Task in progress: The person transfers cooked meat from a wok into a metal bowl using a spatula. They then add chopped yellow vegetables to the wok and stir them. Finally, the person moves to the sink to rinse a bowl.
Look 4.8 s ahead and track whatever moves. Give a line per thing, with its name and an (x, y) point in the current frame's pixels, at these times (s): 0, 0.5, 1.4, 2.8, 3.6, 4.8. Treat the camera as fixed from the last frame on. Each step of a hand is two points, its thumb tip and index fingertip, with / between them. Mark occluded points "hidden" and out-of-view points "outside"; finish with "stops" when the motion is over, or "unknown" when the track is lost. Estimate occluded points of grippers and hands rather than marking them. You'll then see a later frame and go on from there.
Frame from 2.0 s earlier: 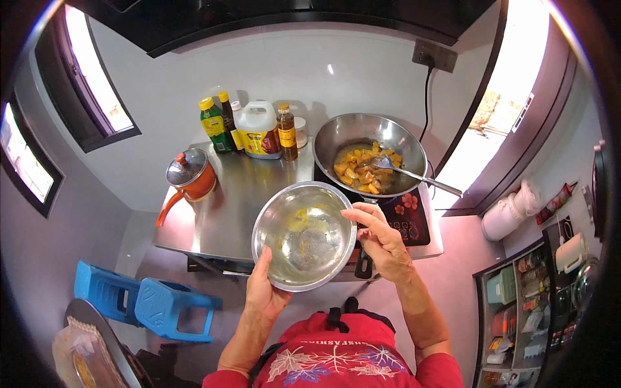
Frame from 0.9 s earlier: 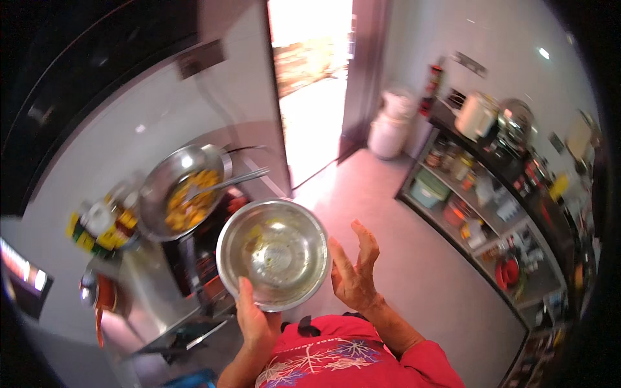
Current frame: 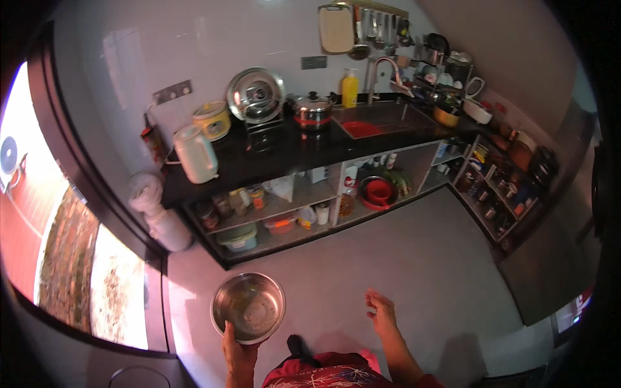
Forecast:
stainless steel bowl: (248, 307) (338, 223) (367, 134) (372, 129) (379, 129) (379, 130)
left hand: (226, 323)/(236, 312) (316, 224)/(321, 223) (356, 134)/(356, 135) (377, 125)/(370, 133) (383, 126)/(376, 133) (384, 128)/(377, 134)
right hand: (375, 298)/(371, 295) (412, 310)/(415, 306) (428, 157)/(428, 165) (382, 92)/(377, 94) (395, 111)/(395, 114) (380, 98)/(378, 101)

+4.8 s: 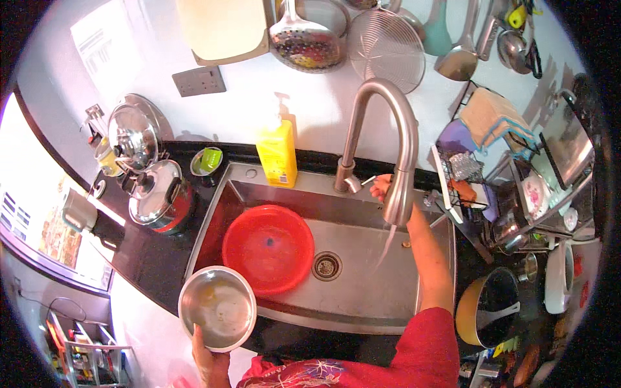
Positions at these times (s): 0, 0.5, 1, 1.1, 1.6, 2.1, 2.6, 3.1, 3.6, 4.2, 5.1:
stainless steel bowl: (217, 308) (220, 294) (246, 281) (251, 283) (244, 287) (248, 289) (240, 299) (199, 316) (201, 314) (191, 319) (174, 336)
yellow rice cooker pot with black interior: (488, 307) (488, 307) (488, 307) (488, 307) (488, 307) (488, 306) (458, 288) (365, 264) stops
gray rice paddle: (496, 314) (496, 314) (496, 314) (496, 314) (496, 314) (490, 315) (462, 321) (382, 275) (356, 275) stops
metal faucet lever: (363, 182) (360, 180) (360, 180) (360, 180) (360, 180) (360, 180) (360, 180) (360, 180) (360, 180) (350, 179) (354, 195)
left hand: (196, 327)/(203, 314) (195, 308)/(204, 298) (218, 289)/(227, 281) (223, 291)/(231, 283) (220, 302)/(220, 285) (221, 301)/(229, 290) (211, 313)/(221, 299) (176, 333)/(186, 322) (182, 332)/(190, 320) (176, 337)/(185, 325) (156, 351)/(165, 340)
right hand: (380, 179)/(377, 181) (378, 184)/(373, 179) (430, 295)/(436, 281) (454, 307)/(463, 298) (434, 319)/(442, 304) (477, 336)/(472, 334) (458, 326)/(462, 318) (391, 281)/(395, 274) (391, 275)/(402, 262) (369, 168)/(367, 162) (316, 296)/(322, 288)

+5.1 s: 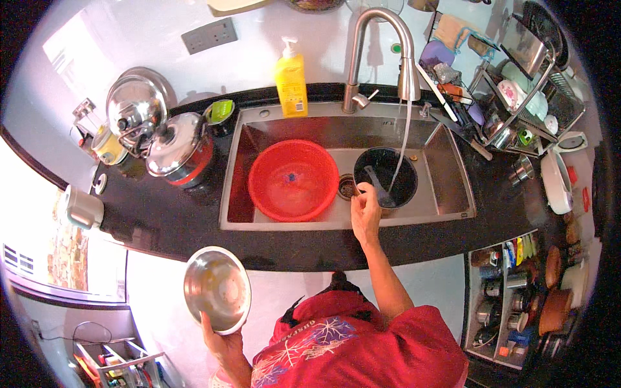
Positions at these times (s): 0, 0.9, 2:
stainless steel bowl: (217, 290) (187, 352) outside
left hand: (202, 314)/(208, 300) (188, 374)/(191, 362) outside
right hand: (356, 197)/(360, 186) (305, 166)/(308, 163) (143, 332)/(140, 329)

